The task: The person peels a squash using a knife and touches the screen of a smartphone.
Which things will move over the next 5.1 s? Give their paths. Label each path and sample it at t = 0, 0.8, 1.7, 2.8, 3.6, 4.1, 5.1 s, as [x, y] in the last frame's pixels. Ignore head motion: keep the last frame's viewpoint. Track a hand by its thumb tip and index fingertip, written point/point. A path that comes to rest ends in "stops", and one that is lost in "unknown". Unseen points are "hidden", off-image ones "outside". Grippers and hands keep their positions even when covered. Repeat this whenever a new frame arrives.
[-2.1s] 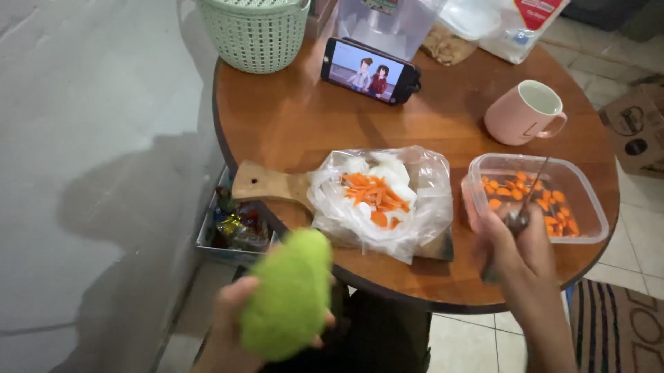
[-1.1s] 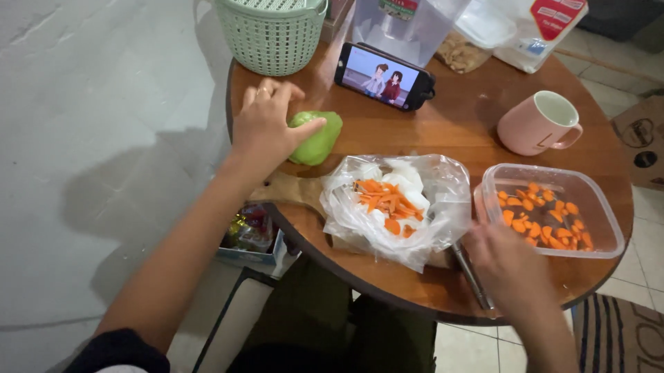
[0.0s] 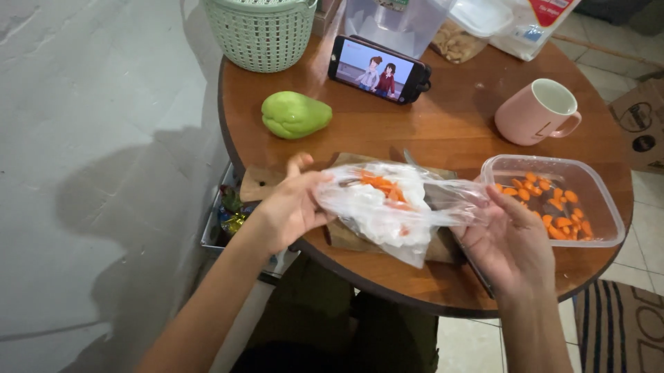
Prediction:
green chayote squash: [295, 114] [295, 114] [295, 114] [284, 135] [370, 203] [361, 213] [366, 221]
large kitchen knife: [462, 249] [462, 249] [462, 249] [508, 180] [363, 259] [334, 282] [342, 293]
left hand: [326, 172]/[333, 168] [351, 234]/[339, 166] [288, 130]/[276, 98] [217, 110]/[302, 102] [332, 207]/[370, 202] [327, 198]/[378, 203] [328, 206]/[365, 212]
right hand: [494, 191]/[475, 184] [404, 240]/[427, 162] [477, 243]/[486, 228] [502, 246]/[498, 235] [415, 291]/[427, 270] [388, 296]/[405, 271] [395, 304]/[429, 291]

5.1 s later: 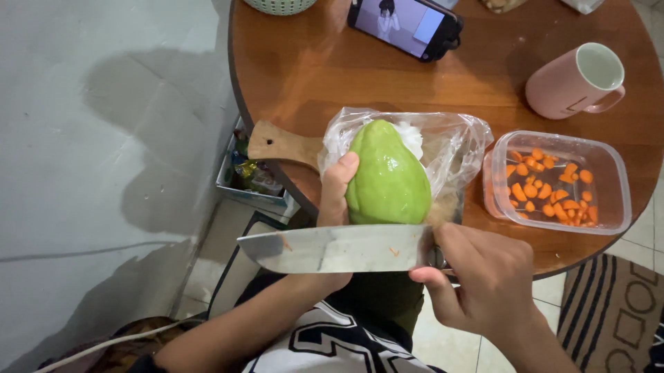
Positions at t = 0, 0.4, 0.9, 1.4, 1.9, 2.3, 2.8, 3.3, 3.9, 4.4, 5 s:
green chayote squash: [387, 176] [386, 178] [375, 178] [377, 182] [379, 185] [373, 184] [367, 185] [366, 187] [381, 225] [359, 182] [374, 178]
large kitchen knife: [351, 249] [353, 248] [348, 246] [346, 248] [346, 250] [354, 250] [348, 252] [343, 248] [370, 174] [419, 119] [361, 195]
left hand: [345, 155]/[387, 165] [345, 159]/[386, 165] [334, 162]/[388, 172] [343, 165]/[394, 169] [345, 175]/[379, 168] [336, 173]/[369, 164] [332, 172]/[374, 161] [329, 179]/[364, 166] [345, 192]/[383, 197] [323, 160]/[358, 154] [336, 162]/[358, 151]
right hand: [406, 268]/[446, 258] [408, 265]/[449, 257] [403, 260]/[437, 248] [401, 259]/[437, 250] [408, 260]/[427, 245] [413, 260]/[433, 253] [409, 254]/[436, 252] [408, 253]/[428, 247] [429, 201]/[431, 208] [466, 175]/[454, 209] [433, 210]/[425, 213]

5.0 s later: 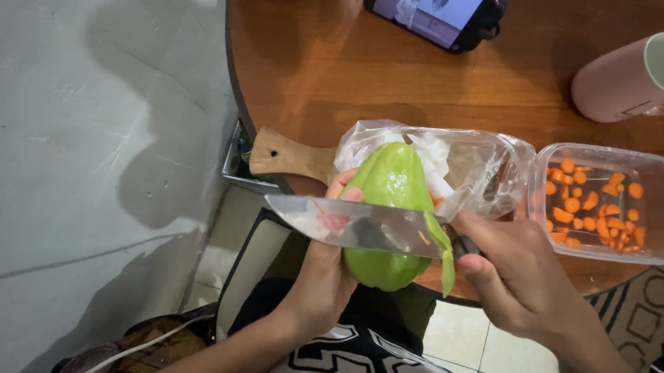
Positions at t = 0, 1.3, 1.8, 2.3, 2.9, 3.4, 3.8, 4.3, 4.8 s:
green chayote squash: [389, 207] [400, 232] [394, 238] [411, 245] [403, 215] [404, 244] [411, 248] [402, 246] [400, 248]
large kitchen knife: [373, 227] [375, 229] [392, 190] [414, 149] [366, 242] [384, 220] [383, 196] [384, 184] [383, 175]
left hand: [343, 197]/[369, 170] [357, 212]/[381, 191] [352, 202]/[400, 203] [365, 212]/[404, 207] [368, 200]/[386, 190] [362, 212]/[390, 198] [371, 214]/[395, 200] [360, 208]/[392, 206] [360, 214]/[389, 206]
right hand: [463, 255]/[449, 243] [466, 247]/[456, 237] [465, 220]/[469, 227] [482, 196]/[492, 218] [464, 259]/[475, 257] [460, 241]/[467, 241] [458, 222]/[450, 215] [463, 214]/[465, 222] [462, 205]/[465, 221]

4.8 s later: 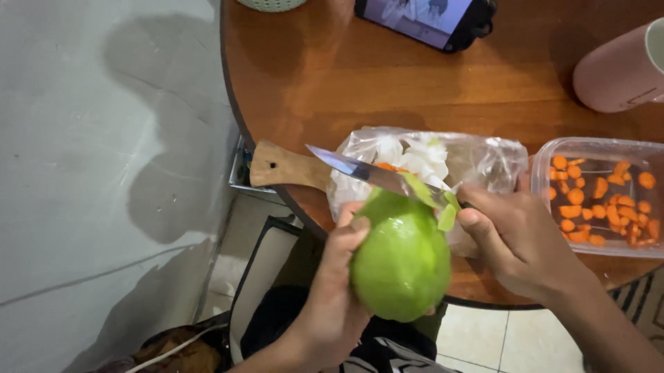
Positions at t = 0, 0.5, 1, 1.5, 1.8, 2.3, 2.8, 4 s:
green chayote squash: [400, 255] [393, 254] [406, 258] [391, 240] [402, 216] [397, 184] [383, 184] [301, 199]
large kitchen knife: [384, 179] [382, 180] [388, 172] [455, 139] [409, 213] [376, 253] [373, 251] [431, 145]
left hand: [357, 222]/[388, 212] [352, 221]/[386, 208] [363, 232]/[397, 217] [341, 223]/[396, 202] [345, 201]/[399, 192] [346, 182]/[399, 181] [340, 190]/[395, 180] [245, 190]/[297, 169]
right hand: [465, 207]/[470, 222] [460, 208]/[462, 232] [469, 207]/[472, 235] [527, 200]/[516, 241] [506, 247]/[496, 257] [479, 262]/[494, 255] [478, 254]/[484, 238] [530, 203]/[523, 200]

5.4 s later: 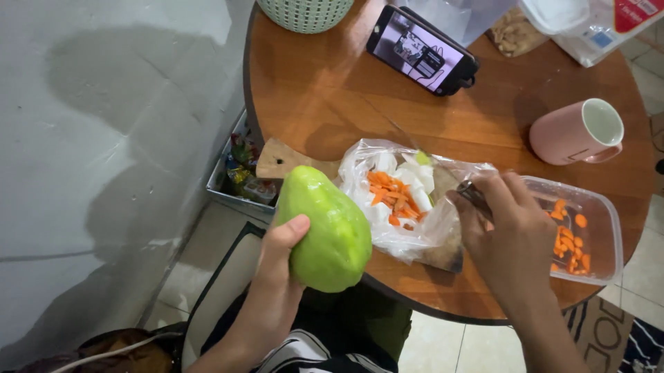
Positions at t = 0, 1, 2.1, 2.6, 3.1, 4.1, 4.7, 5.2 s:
green chayote squash: [324, 228] [319, 230] [393, 193] [413, 189] [410, 192] [412, 194] [409, 200] [399, 207]
large kitchen knife: [456, 181] [455, 152] [436, 208] [373, 251] [368, 256] [373, 253] [379, 245] [388, 217]
left hand: [297, 219]/[324, 209] [291, 218]/[323, 209] [350, 176]/[397, 179] [396, 227]/[383, 176] [360, 192]/[398, 186] [379, 194]/[397, 176] [375, 197]/[386, 180] [362, 191]/[384, 179]
right hand: [452, 197]/[473, 191] [495, 196]/[508, 177] [486, 267]/[466, 258] [454, 289]/[466, 274] [451, 289]/[469, 277] [451, 288]/[466, 278] [455, 281]/[461, 269] [462, 262]/[459, 253]

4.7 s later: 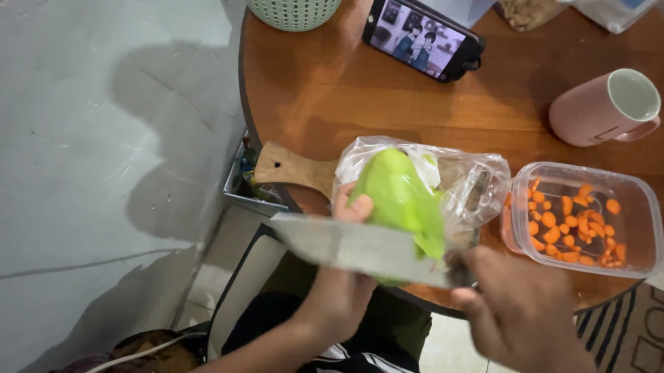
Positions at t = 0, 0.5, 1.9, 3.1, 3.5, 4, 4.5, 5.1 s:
green chayote squash: [397, 203] [389, 211] [415, 250] [394, 221] [401, 251] [392, 249] [389, 237] [393, 245]
large kitchen knife: [373, 251] [384, 218] [462, 202] [360, 256] [377, 228] [381, 195] [381, 250] [387, 209]
left hand: [357, 205]/[374, 182] [345, 198]/[373, 181] [384, 228]/[394, 211] [362, 221]/[375, 196] [370, 228]/[389, 219] [362, 221]/[395, 217] [356, 217]/[381, 209] [361, 224]/[386, 216]
right hand: [455, 287]/[463, 272] [465, 265]/[463, 253] [481, 210]/[475, 241] [456, 273]/[469, 274] [461, 256]/[462, 250] [457, 230]/[457, 230] [478, 270]/[464, 261] [475, 247]/[478, 251]

